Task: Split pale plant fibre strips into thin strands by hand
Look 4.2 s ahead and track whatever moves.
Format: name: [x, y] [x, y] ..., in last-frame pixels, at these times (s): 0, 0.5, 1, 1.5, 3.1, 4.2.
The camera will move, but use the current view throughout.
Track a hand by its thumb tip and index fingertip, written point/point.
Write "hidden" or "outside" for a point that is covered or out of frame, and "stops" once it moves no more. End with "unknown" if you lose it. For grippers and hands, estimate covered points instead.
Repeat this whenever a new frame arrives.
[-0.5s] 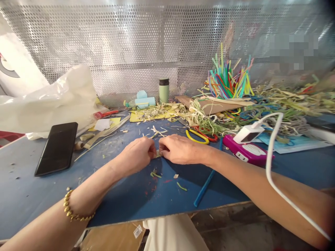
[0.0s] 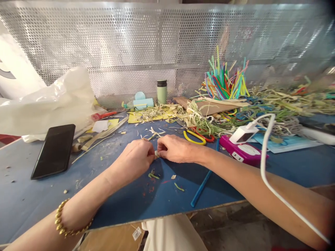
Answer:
right hand: [162, 153]/[160, 153] [161, 152]/[161, 153] [164, 151]/[164, 154] [163, 154]/[164, 157] [162, 151]/[166, 158] [161, 152]/[162, 155]

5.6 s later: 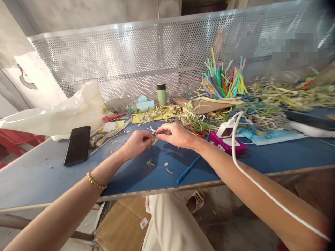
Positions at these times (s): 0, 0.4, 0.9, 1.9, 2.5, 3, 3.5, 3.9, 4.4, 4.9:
pale plant fibre strip: [155, 140] [159, 135] [167, 126] [160, 128] [162, 119] [157, 113] [156, 122] [157, 124] [153, 117] [148, 112]
yellow and red handled scissors: [198, 134] [198, 134] [198, 134] [198, 134] [198, 134] [198, 134] [186, 132] [187, 130] [186, 119] [189, 111]
left hand: [154, 142]/[153, 147] [164, 137]/[160, 141] [166, 126]/[166, 131] [157, 130]/[160, 131] [165, 122]/[165, 118] [162, 115]/[159, 117] [159, 124]/[158, 125] [162, 127]/[159, 126] [156, 120]/[153, 119] [152, 115]/[149, 116]
right hand: [158, 136]/[157, 137] [161, 132]/[163, 135] [166, 124]/[168, 127] [161, 129]/[163, 131] [163, 121]/[166, 124] [166, 115]/[169, 124] [186, 131]/[188, 132] [188, 131]/[188, 129] [176, 116]/[179, 120] [179, 113]/[177, 106]

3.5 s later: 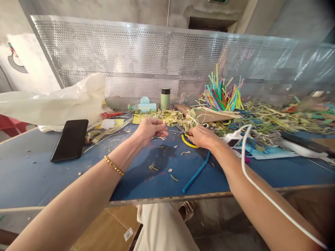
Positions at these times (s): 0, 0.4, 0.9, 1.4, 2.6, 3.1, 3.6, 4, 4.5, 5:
pale plant fibre strip: [164, 123] [165, 126] [162, 118] [158, 112] [168, 122] [188, 112] [214, 146] [198, 113] [166, 114] [166, 108]
yellow and red handled scissors: [188, 138] [188, 136] [193, 125] [197, 117] [223, 96] [217, 95] [234, 73] [228, 76] [187, 126] [183, 129]
left hand: [167, 126]/[166, 127] [170, 129]/[166, 129] [165, 121]/[162, 121] [162, 116]/[158, 116] [171, 125]/[167, 125] [186, 115]/[185, 114] [210, 146]/[212, 147] [191, 117]/[194, 116] [167, 113]/[166, 113] [168, 110]/[166, 110]
right hand: [190, 137]/[191, 138] [192, 137]/[192, 135] [186, 120]/[187, 125] [190, 118]/[188, 110] [221, 85]/[222, 83] [211, 91]/[210, 88] [227, 69]/[228, 63] [220, 70]/[224, 61] [176, 123]/[178, 125] [171, 123]/[173, 130]

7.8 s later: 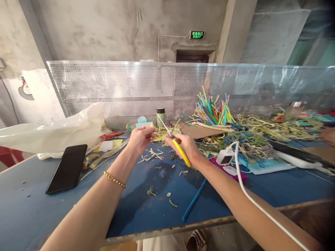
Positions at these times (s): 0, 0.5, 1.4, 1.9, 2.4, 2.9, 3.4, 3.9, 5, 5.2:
pale plant fibre strip: [154, 128] [155, 134] [162, 137] [162, 141] [161, 142] [167, 131] [169, 140] [161, 139] [162, 141] [162, 142]
yellow and red handled scissors: [176, 144] [178, 152] [178, 156] stops
thin pale fibre strand: [154, 153] [154, 153] [154, 153] [154, 153] [158, 152] [164, 142] [165, 148] [157, 144] [161, 148] [161, 146]
left hand: [157, 128]/[154, 129] [158, 138]/[156, 139] [164, 140]/[162, 143] [150, 146]/[148, 148] [158, 152]/[155, 152] [171, 141]/[166, 141] [170, 149]/[168, 148] [162, 147]/[162, 144] [168, 151]/[168, 147] [168, 150]/[168, 146]
right hand: [165, 139]/[168, 143] [175, 146]/[176, 144] [164, 138]/[166, 141] [165, 142]/[165, 146] [164, 142]/[163, 144] [169, 131]/[167, 132] [168, 130]/[166, 132] [165, 135]/[161, 137] [163, 139]/[161, 141] [164, 138]/[161, 140]

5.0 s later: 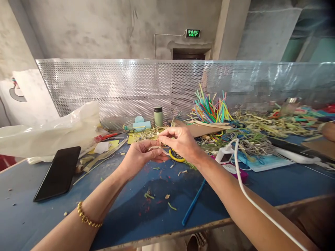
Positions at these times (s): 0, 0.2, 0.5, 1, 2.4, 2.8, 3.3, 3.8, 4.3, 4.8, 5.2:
pale plant fibre strip: [159, 141] [159, 142] [159, 141] [158, 137] [159, 136] [154, 135] [154, 138] [153, 136] [157, 135] [156, 141] [156, 140]
thin pale fibre strand: [157, 148] [157, 146] [157, 147] [156, 146] [155, 144] [156, 148] [158, 150] [156, 150] [158, 148] [155, 154] [154, 158]
left hand: [165, 151]/[166, 146] [165, 150]/[166, 146] [166, 150]/[167, 147] [165, 147]/[165, 147] [159, 143]/[157, 145] [155, 142]/[154, 144] [157, 145]/[156, 146] [155, 143]/[153, 145] [155, 141]/[157, 146] [160, 146]/[156, 151] [157, 146]/[155, 149]
right hand: [160, 138]/[158, 140] [161, 138]/[158, 140] [161, 138]/[158, 141] [160, 137]/[157, 139] [158, 141]/[161, 149] [158, 137]/[159, 143] [156, 141]/[156, 143] [160, 135]/[160, 141] [155, 140]/[157, 143] [155, 144]/[159, 149] [156, 144]/[158, 148]

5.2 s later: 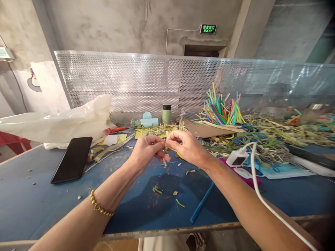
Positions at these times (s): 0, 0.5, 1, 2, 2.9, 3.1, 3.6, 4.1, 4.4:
thin pale fibre strand: [165, 154] [165, 152] [166, 157] [164, 154] [163, 156] [160, 159] [166, 162] stops

